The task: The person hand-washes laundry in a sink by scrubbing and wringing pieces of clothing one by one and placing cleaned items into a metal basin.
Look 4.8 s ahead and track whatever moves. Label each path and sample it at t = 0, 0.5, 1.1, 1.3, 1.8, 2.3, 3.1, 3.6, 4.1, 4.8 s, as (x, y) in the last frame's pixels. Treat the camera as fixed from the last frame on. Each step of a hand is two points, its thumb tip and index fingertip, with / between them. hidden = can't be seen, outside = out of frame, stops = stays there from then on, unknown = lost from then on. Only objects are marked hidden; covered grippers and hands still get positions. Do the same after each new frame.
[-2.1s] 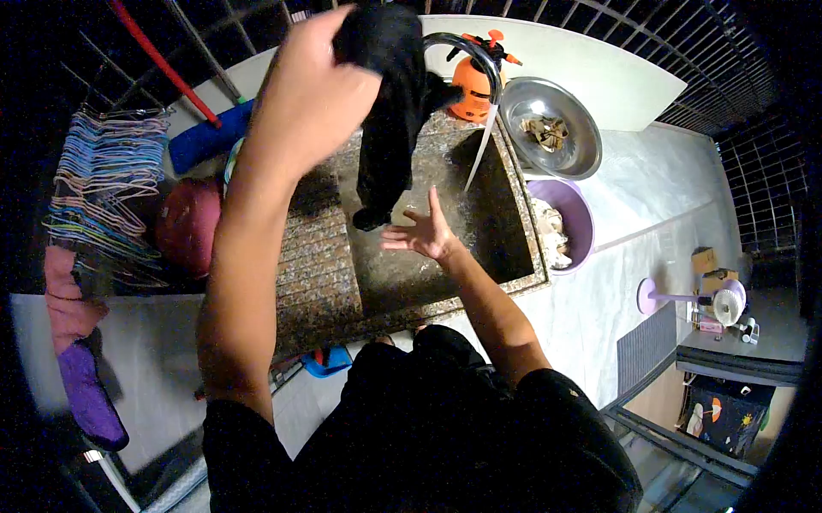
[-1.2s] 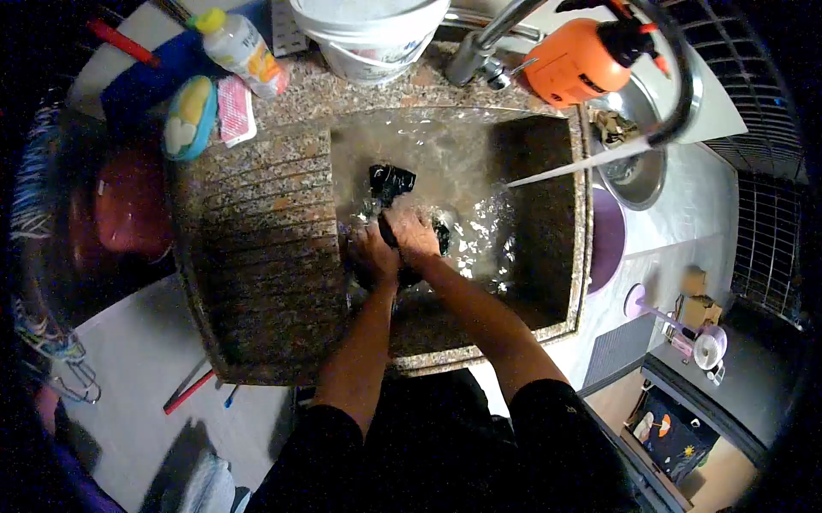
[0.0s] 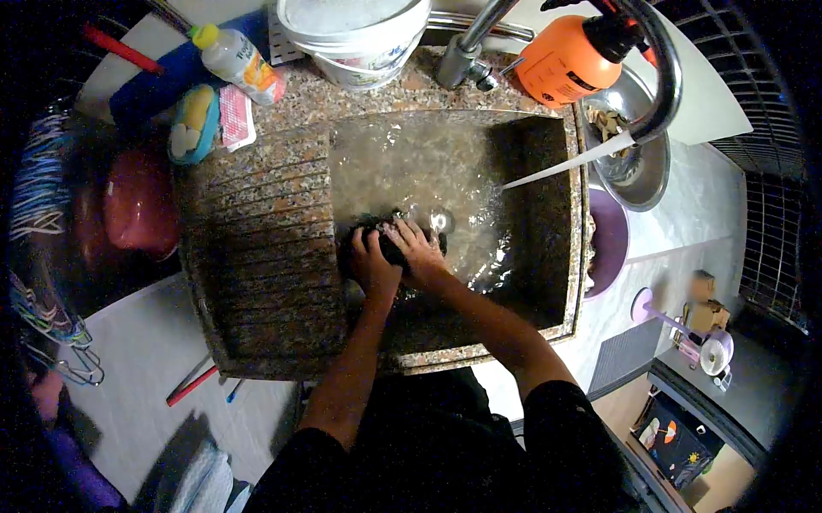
black garment: (392, 244) (388, 236) (387, 214) (337, 255) (295, 259) (307, 249) (303, 251) (313, 243) (285, 285) (301, 265)
left hand: (393, 257)/(375, 233) (392, 226)/(365, 209) (325, 271)/(334, 224) (198, 413)/(219, 357) (251, 333)/(233, 292) (279, 252)/(256, 237) (271, 252)/(256, 239) (269, 236)/(260, 228) (257, 322)/(238, 290) (268, 274)/(257, 266)
right hand: (401, 270)/(388, 228) (390, 242)/(392, 213) (438, 213)/(399, 213) (413, 180)/(349, 188) (296, 289)/(288, 270) (268, 246)/(277, 229) (269, 248)/(276, 238) (278, 225)/(290, 211) (265, 323)/(245, 296) (272, 275)/(270, 264)

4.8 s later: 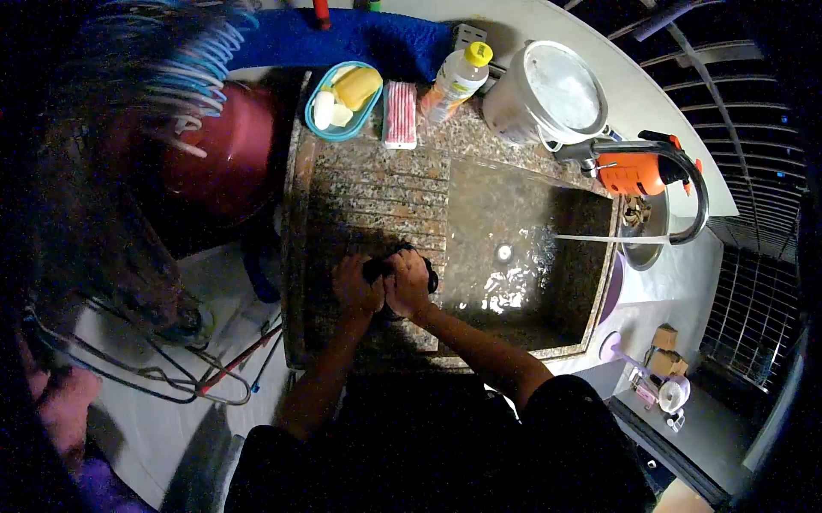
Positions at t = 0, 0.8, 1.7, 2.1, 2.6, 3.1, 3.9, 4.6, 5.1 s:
black garment: (387, 267) (385, 262) (637, 214) (631, 210) stops
beige garment: hidden hidden (651, 313) (599, 288) (618, 285) (725, 359) (497, 253) (458, 216) (491, 229)
left hand: (382, 272)/(368, 262) (384, 249)/(376, 243) (631, 303)/(641, 291) (611, 314)/(617, 307) (609, 315)/(613, 306) (611, 315)/(615, 303) (476, 260)/(466, 243) (447, 222)/(439, 220) (469, 244)/(459, 229)
right hand: (390, 275)/(391, 264) (427, 256)/(413, 248) (677, 248)/(662, 233) (594, 289)/(595, 287) (606, 291)/(608, 288) (709, 345)/(711, 330) (490, 263)/(509, 243) (455, 222)/(460, 216) (492, 253)/(505, 229)

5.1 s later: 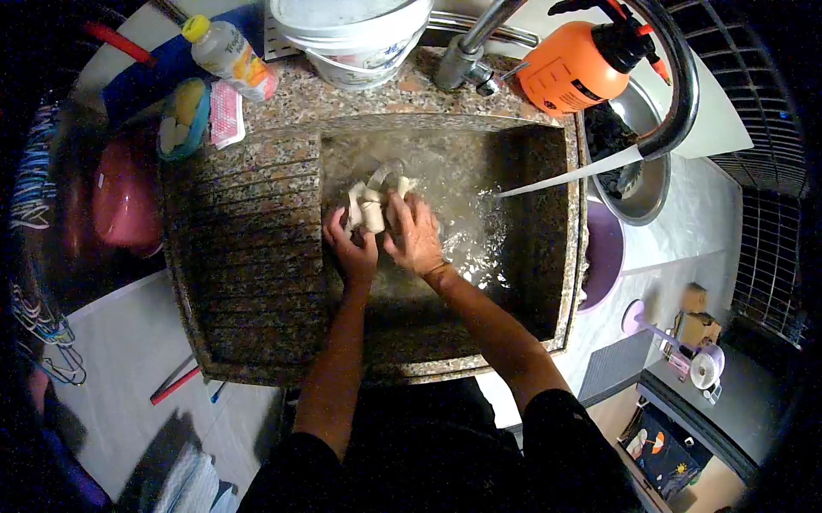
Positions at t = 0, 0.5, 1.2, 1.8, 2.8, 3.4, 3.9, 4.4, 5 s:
beige garment: (375, 203) (369, 190) (369, 186) (364, 232) (356, 237) (373, 242) (354, 247) (379, 243) (303, 235)
left hand: (363, 227)/(344, 212) (364, 192)/(354, 189) (348, 205)/(351, 204) (358, 214)/(377, 207) (327, 239)/(354, 229) (364, 247)/(355, 235) (321, 241)/(355, 226) (377, 255)/(372, 248) (299, 262)/(304, 247)
right hand: (387, 233)/(396, 199) (370, 207)/(373, 192) (378, 197)/(395, 187) (358, 222)/(364, 208) (343, 256)/(349, 244) (374, 226)/(391, 202) (324, 303)/(323, 282) (395, 199)/(417, 190) (310, 172)/(304, 176)

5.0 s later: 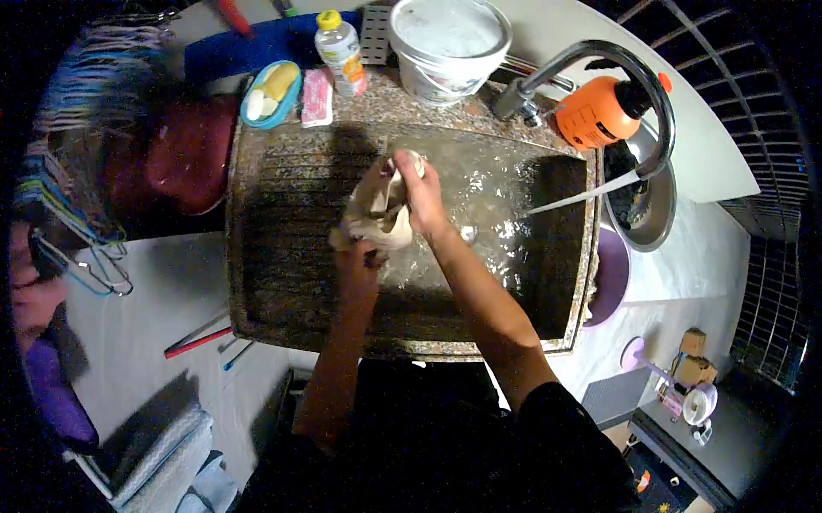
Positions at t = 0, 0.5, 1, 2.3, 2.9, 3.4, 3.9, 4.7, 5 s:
beige garment: (379, 209) (323, 227) (314, 224) (327, 210) (294, 264) (323, 245) (417, 207) (368, 209) (322, 235)
left hand: (363, 235)/(365, 226) (333, 254)/(294, 233) (332, 253)/(306, 232) (337, 262)/(311, 234) (296, 271)/(280, 252) (307, 224)/(310, 224) (430, 231)/(417, 219) (332, 193)/(361, 184) (308, 204)/(311, 202)
right hand: (397, 159)/(391, 162) (325, 257)/(329, 244) (300, 231)/(301, 216) (319, 184)/(323, 170) (312, 282)/(298, 255) (311, 248)/(314, 230) (425, 215)/(438, 182) (401, 194)/(372, 189) (335, 240)/(335, 210)

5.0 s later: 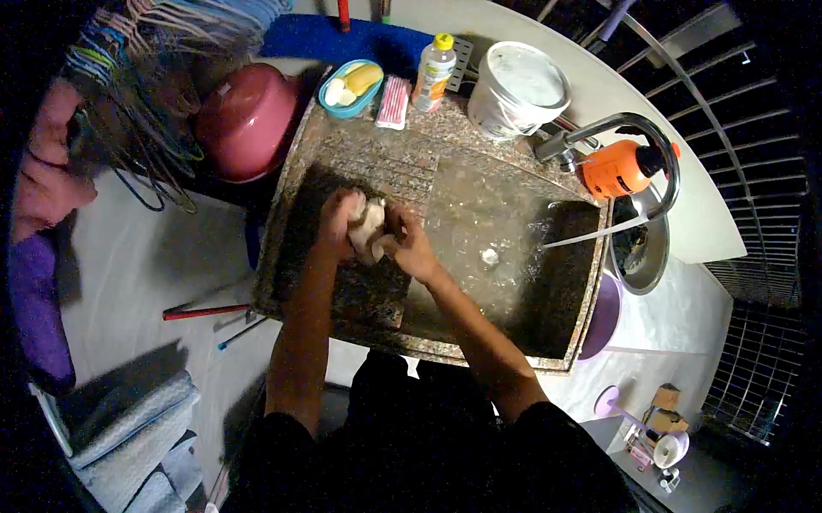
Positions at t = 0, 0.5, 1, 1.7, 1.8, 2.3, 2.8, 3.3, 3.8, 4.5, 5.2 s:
beige garment: (369, 228) (368, 225) (373, 228) (453, 233) (458, 226) (442, 255) (432, 246) (438, 242) (434, 244) (464, 233) (479, 246)
left hand: (359, 198)/(360, 197) (348, 207)/(343, 207) (364, 223)/(357, 216) (451, 221)/(442, 216) (470, 239)/(466, 232) (444, 246)/(438, 244) (440, 234)/(449, 238) (442, 255)/(419, 242) (431, 242)/(428, 234) (473, 262)/(464, 242) (485, 273)/(494, 239)
right hand: (386, 234)/(392, 207) (359, 222)/(364, 212) (364, 247)/(367, 221) (467, 227)/(480, 209) (472, 234)/(485, 212) (462, 239)/(464, 237) (433, 262)/(439, 252) (465, 270)/(468, 232) (456, 248)/(460, 231) (490, 262)/(498, 237) (502, 230)/(489, 225)

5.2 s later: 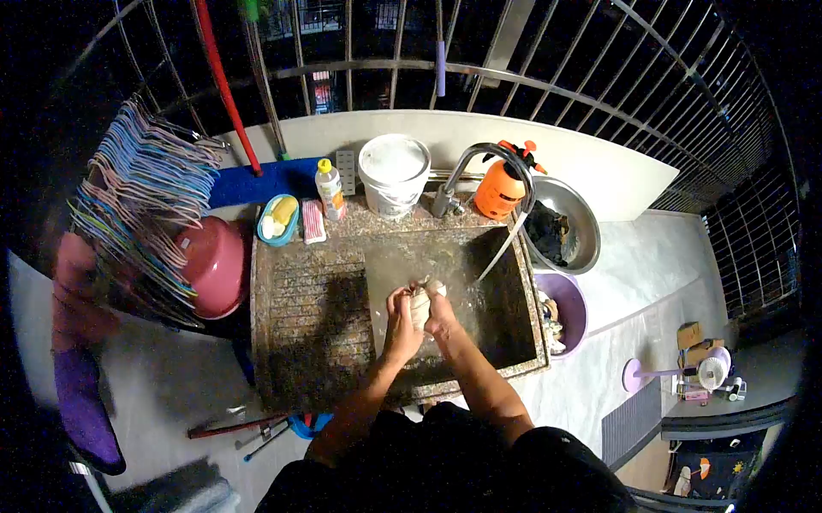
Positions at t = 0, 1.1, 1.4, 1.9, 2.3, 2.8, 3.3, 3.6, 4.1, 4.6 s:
beige garment: (421, 304) (382, 314) (415, 332) (582, 239) (567, 245) stops
white garment: (555, 337) (555, 337) (555, 337) (555, 337) (553, 332) (551, 325) (602, 292) (465, 315) (431, 306) (444, 310)
left hand: (419, 318)/(411, 290) (410, 343)/(408, 341) (430, 348)/(420, 321) (445, 333)/(446, 328) (428, 361)/(428, 356) (427, 364)/(428, 361) (496, 343)/(493, 320) (445, 324)/(439, 321) (338, 307)/(332, 295) (400, 301)/(377, 287)
right hand: (426, 283)/(415, 283) (402, 302)/(400, 300) (434, 316)/(433, 313) (623, 240)/(599, 238) (561, 328)/(564, 328) (554, 331)/(559, 331) (619, 299)/(614, 291) (502, 300)/(503, 302) (531, 290)/(529, 291) (459, 322)/(453, 311)

